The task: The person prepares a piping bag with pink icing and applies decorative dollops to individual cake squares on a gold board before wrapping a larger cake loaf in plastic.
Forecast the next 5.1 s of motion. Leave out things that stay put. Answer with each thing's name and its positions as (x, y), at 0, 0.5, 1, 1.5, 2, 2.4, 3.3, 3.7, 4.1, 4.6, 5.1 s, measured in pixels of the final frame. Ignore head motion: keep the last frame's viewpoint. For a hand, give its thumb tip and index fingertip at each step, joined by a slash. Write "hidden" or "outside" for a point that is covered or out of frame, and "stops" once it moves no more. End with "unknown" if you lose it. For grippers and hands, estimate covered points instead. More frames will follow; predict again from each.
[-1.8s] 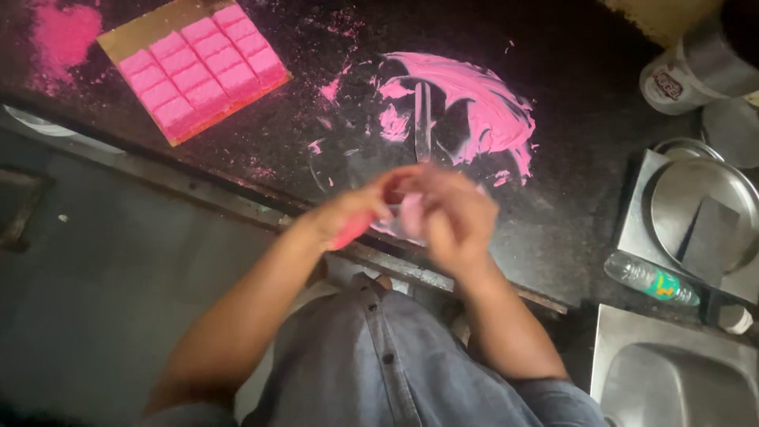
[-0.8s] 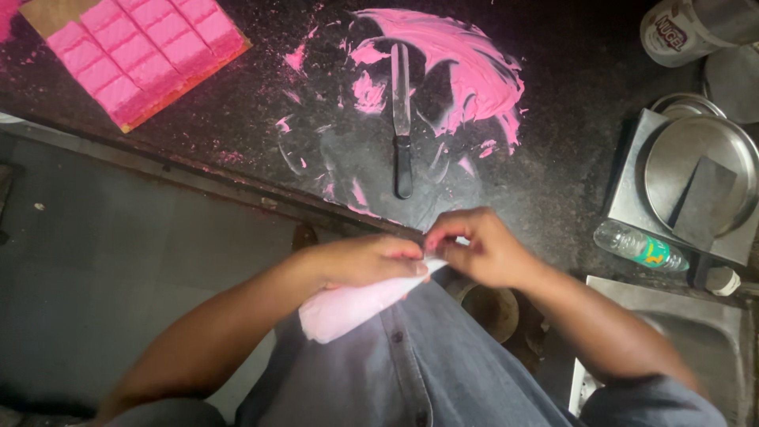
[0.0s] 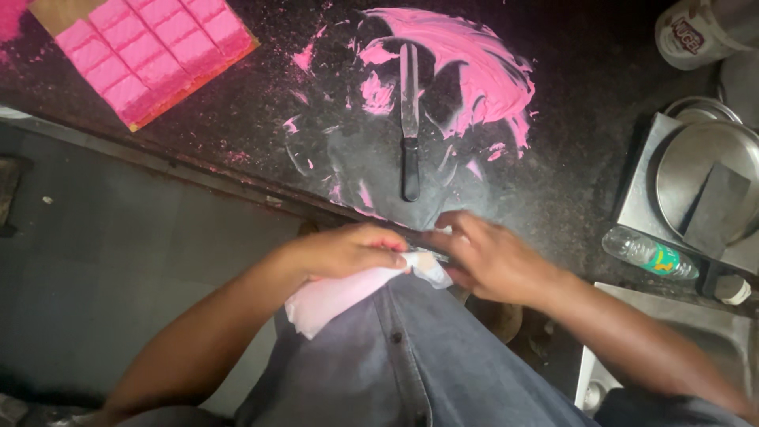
piping bag with pink icing: (342, 293) (343, 289) (328, 278) (324, 244) (454, 288) (523, 271) (545, 276) (562, 284) (577, 292) (574, 296) (341, 216)
small white plastic scrap: (431, 269) (442, 236) (448, 217) (488, 393) hidden hidden hidden hidden hidden hidden hidden
left hand: (404, 264)/(410, 263) (401, 252)/(408, 256) (377, 235)/(386, 240) (377, 217)/(379, 226) (487, 244)/(483, 264) (498, 227)/(514, 251) (540, 269)/(546, 278) (558, 279)/(566, 288) (574, 284)/(582, 297) (562, 306)/(573, 264) (338, 244)/(350, 218)
right hand: (452, 268)/(439, 258) (490, 151)/(489, 155) (466, 228)/(459, 221) (472, 394)/(465, 396) (423, 305)/(465, 284) (539, 271)/(542, 279) (573, 273)/(572, 286) (594, 282)/(589, 294) (610, 289)/(601, 296) (595, 282)/(604, 282) (330, 215)/(324, 196)

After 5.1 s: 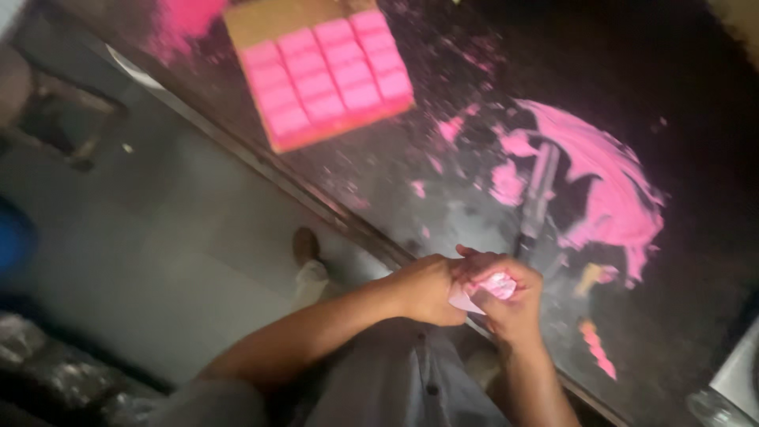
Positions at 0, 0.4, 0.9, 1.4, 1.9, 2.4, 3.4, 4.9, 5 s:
piping bag with pink icing: (477, 292) (428, 137) (444, 178) (331, 90) (294, 92) (290, 84) (316, 83) (337, 95) (343, 93)
gold board with pink cake squares: (319, 64) (318, 72) (344, 84) outside stops
left hand: (459, 313)/(475, 291) (275, 179)/(262, 150) (257, 155)/(256, 136) (282, 77)/(304, 40) (222, 43)/(263, 29) (227, 11)/(269, 0) (257, 32)/(286, 15) (302, 68)/(334, 56) (302, 67)/(337, 52)
right hand: (475, 293)/(475, 272) (419, 113)/(427, 75) (437, 152)/(423, 124) (400, 91)/(410, 89) (368, 111)/(378, 111) (355, 115)/(364, 116) (359, 124)/(367, 125) stops

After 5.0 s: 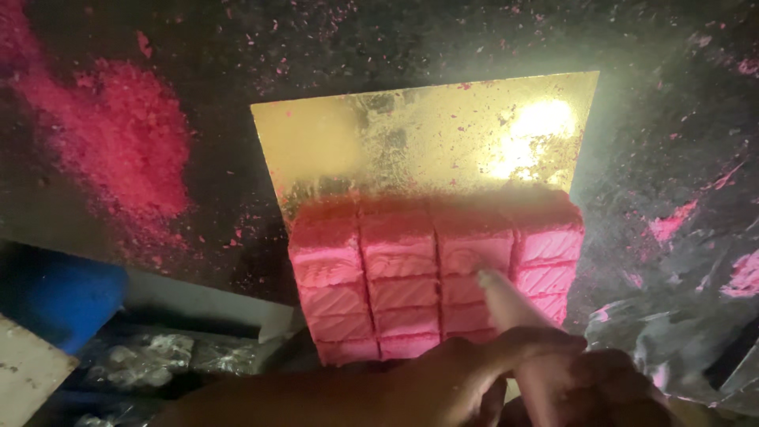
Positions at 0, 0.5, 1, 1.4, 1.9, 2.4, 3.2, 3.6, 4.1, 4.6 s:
piping bag with pink icing: (529, 336) (566, 332) (563, 320) (563, 319) (510, 344) (442, 367) (459, 360) (460, 357) (474, 354) (493, 353)
left hand: (513, 404)/(560, 352) (543, 413)/(607, 335) (544, 393)/(604, 323) (554, 396)/(606, 318) outside/(536, 356) outside/(439, 370) outside/(461, 381) outside/(461, 383) outside/(473, 376) outside/(500, 376)
right hand: (553, 355)/(555, 347) (560, 356)/(562, 350) (552, 349)/(553, 343) (551, 351)/(552, 346) (551, 350)/(550, 340) (512, 356)/(512, 346) (506, 356)/(506, 349) (503, 355)/(504, 349) (508, 356)/(508, 350) (511, 358)/(510, 352)

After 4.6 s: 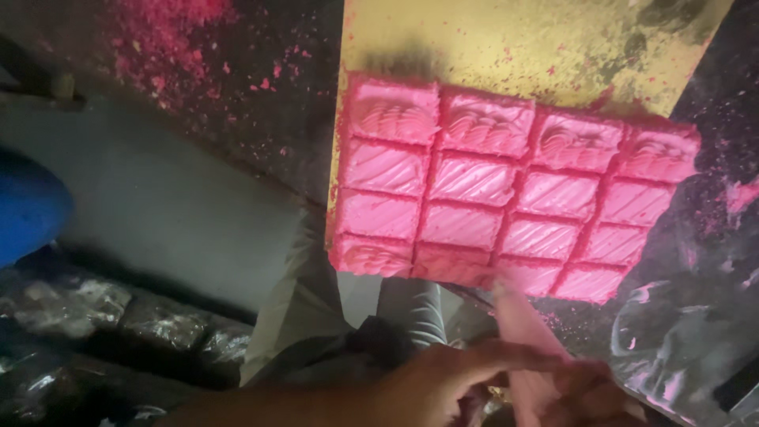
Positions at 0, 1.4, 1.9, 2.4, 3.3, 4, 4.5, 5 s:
piping bag with pink icing: (530, 348) (556, 354) (574, 358) (613, 369) (515, 319) (553, 315) (519, 289) (533, 304)
left hand: outside/(544, 365) (520, 410)/(579, 358) (526, 413)/(591, 371) outside/(614, 372) (495, 418)/(523, 336) (512, 417)/(552, 331) (517, 401)/(528, 287) (520, 413)/(543, 314)
right hand: (544, 363)/(542, 359) (568, 376)/(562, 374) (580, 386)/(573, 383) (593, 384)/(585, 381) (558, 357)/(551, 357) (566, 357)/(558, 357) (572, 357)/(562, 360) (574, 359)/(564, 362)

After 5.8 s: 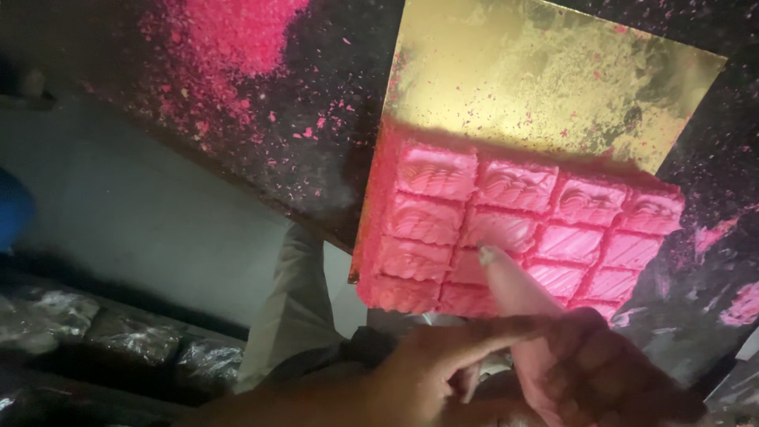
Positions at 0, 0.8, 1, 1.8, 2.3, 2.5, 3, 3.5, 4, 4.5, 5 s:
piping bag with pink icing: (529, 317) (547, 335) (569, 344) (524, 353) (525, 352) (543, 355) (539, 357) (550, 365) (568, 354) (574, 356) (592, 351)
left hand: (523, 422)/(535, 329) (512, 416)/(553, 349) (518, 421)/(560, 362) outside/(527, 356) outside/(531, 366) outside/(539, 365) outside/(544, 366) outside/(554, 372) outside/(574, 364) outside/(571, 368) outside/(583, 360)
right hand: (567, 380)/(554, 381) (583, 392)/(565, 393) (585, 393)/(567, 394) (587, 398)/(567, 401) (598, 406)/(577, 409) (605, 409)/(582, 412) (620, 414)/(596, 417) (633, 419)/(605, 423) (642, 422)/(614, 426) stops

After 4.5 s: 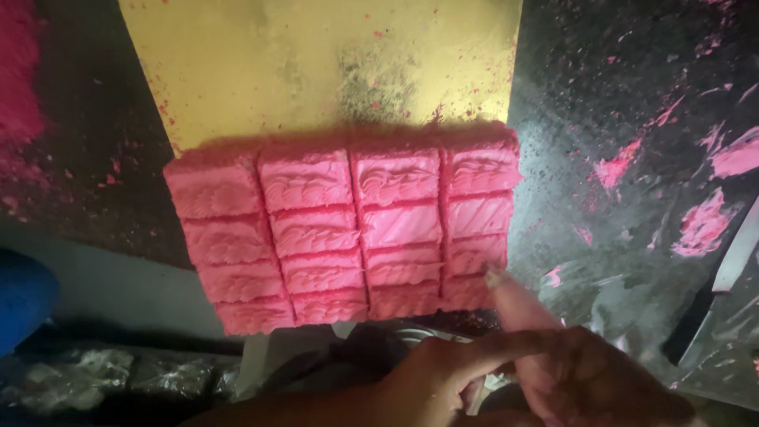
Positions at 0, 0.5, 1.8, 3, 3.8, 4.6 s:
piping bag with pink icing: (533, 334) (550, 326) (510, 322) (628, 314) (562, 301) (583, 287)
left hand: outside/(537, 347) (527, 424)/(545, 337) (509, 412)/(521, 324) (526, 382)/(543, 308) (524, 346)/(506, 297) (547, 311)/(558, 312)
right hand: (602, 404)/(576, 411) (607, 403)/(582, 411) (616, 405)/(598, 406) (660, 360)/(627, 343) (732, 355)/(603, 351) outside/(647, 357)

